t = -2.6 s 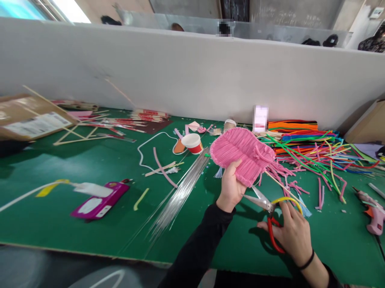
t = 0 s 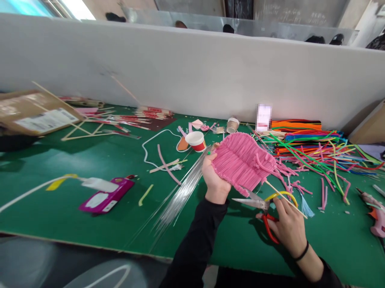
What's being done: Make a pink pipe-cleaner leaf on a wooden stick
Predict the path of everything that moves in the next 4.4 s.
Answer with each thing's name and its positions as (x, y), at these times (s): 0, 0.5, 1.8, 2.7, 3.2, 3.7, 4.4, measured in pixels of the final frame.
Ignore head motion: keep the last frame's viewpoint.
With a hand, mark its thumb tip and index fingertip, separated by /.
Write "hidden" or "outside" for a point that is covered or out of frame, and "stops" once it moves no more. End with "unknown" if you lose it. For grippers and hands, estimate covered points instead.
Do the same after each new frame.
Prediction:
pink pipe-cleaner leaf on a wooden stick: (243, 162) (241, 161) (238, 161) (236, 162) (236, 163) (236, 164) (238, 158)
scissors with red and yellow handles: (265, 206) (263, 204) (263, 203) (267, 210) (263, 210) (261, 210) (257, 204)
left hand: (217, 153)/(218, 147) (225, 157)/(238, 149) (233, 161)/(241, 152) (226, 160)/(238, 149) unknown
right hand: (261, 214)/(271, 202) (261, 210)/(268, 205) (260, 203)/(270, 208) (257, 229)/(273, 210) (250, 230)/(270, 213) (248, 234)/(267, 210) (244, 224)/(263, 205)

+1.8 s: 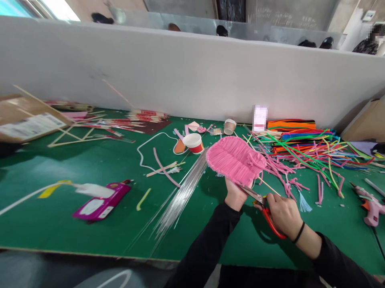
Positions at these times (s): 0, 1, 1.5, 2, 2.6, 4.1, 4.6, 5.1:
scissors with red and yellow handles: (262, 201) (267, 207) (263, 208) (261, 207) (257, 202) (250, 206) (256, 207) (252, 209)
right hand: (260, 201)/(269, 205) (258, 226)/(273, 207) (251, 227)/(270, 210) (250, 231)/(267, 207) (246, 221)/(262, 203) (229, 230)/(253, 213) (239, 231)/(261, 212) (238, 235)/(258, 211)

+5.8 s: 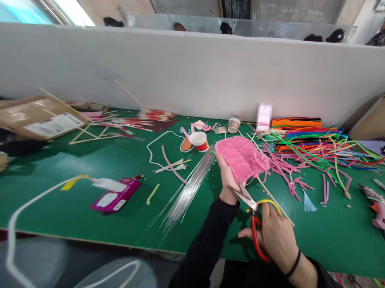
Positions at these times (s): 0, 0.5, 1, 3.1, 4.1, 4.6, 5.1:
pink pipe-cleaner leaf on a wooden stick: (242, 158) (240, 156) hidden (225, 153) (229, 155) stops
right hand: (237, 230)/(261, 213) (239, 225)/(257, 208) (241, 220)/(255, 210) (237, 225)/(255, 211) (240, 228)/(257, 211) (242, 222)/(256, 214) (250, 207)/(256, 211)

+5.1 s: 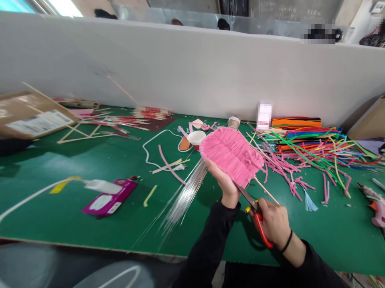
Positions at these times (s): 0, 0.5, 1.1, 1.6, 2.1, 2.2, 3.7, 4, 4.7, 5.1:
pink pipe-cleaner leaf on a wooden stick: (233, 156) (228, 155) (228, 153) (228, 154) (230, 155) (230, 154) (234, 156) (234, 156) (260, 171) (272, 173)
scissors with red and yellow handles: (254, 206) (255, 202) (253, 203) (253, 201) (255, 202) (256, 200) (253, 203) (275, 199) (289, 182) (291, 188)
left hand: (204, 160)/(209, 147) (202, 161)/(200, 149) (204, 160)/(199, 151) (204, 163)/(209, 150) (205, 162)/(210, 148) (206, 162)/(209, 151) (210, 159)/(221, 143) (215, 153)/(222, 141) (238, 147)/(257, 152) (250, 152)/(261, 157)
right hand: (252, 207)/(258, 212) (257, 206)/(259, 210) (235, 234)/(255, 210) (245, 208)/(256, 207) (251, 203)/(259, 208) (251, 203)/(259, 206) (247, 208)/(256, 209) (260, 226)/(269, 210) (287, 182)/(292, 181) (289, 171)/(281, 172)

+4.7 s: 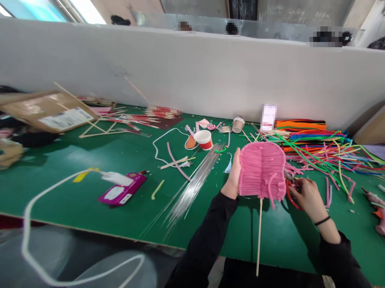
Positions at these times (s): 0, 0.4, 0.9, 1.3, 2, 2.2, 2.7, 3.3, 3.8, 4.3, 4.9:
pink pipe-cleaner leaf on a wooden stick: (262, 171) (274, 174) (280, 158) (273, 131) (277, 137) (279, 139) (277, 140) (287, 164) (286, 166) (278, 170) (246, 152)
scissors with red and yellow handles: (291, 184) (292, 190) (293, 199) (293, 199) (293, 199) (293, 199) (293, 199) (293, 199) (293, 199) (293, 199) (286, 180)
left hand: (241, 147)/(260, 152) (253, 152)/(263, 157) (272, 165)/(275, 167) (263, 154)/(263, 159) (266, 151)/(267, 153) (268, 152)/(269, 153) (268, 153)/(269, 152) (270, 156)/(275, 157) (269, 160)/(269, 158) (263, 155)/(269, 162) (216, 145)/(241, 137)
right hand: (288, 184)/(294, 183) (291, 172)/(284, 174) (297, 173)/(311, 158) (269, 182)/(268, 168) (284, 182)/(279, 185) (295, 161)/(295, 154) (300, 157)/(296, 158) (300, 159)/(295, 156) (298, 162)/(293, 159) (289, 157)/(284, 157) (287, 187)/(291, 181)

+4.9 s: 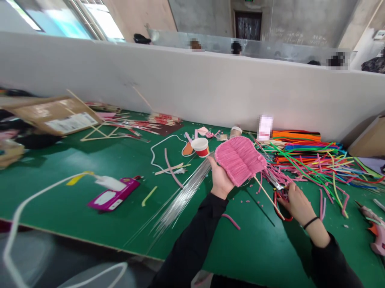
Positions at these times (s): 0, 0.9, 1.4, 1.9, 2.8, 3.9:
pink pipe-cleaner leaf on a wooden stick: (241, 161) hidden hidden (240, 170) (250, 167) (250, 168)
scissors with red and yellow handles: (280, 190) (259, 206) (261, 208) (260, 205) (266, 201) (264, 201)
right hand: (281, 198)/(285, 192) (254, 214)/(260, 199) (256, 216)/(261, 201) (255, 212)/(260, 197) (262, 205)/(268, 194) (259, 207)/(265, 196)

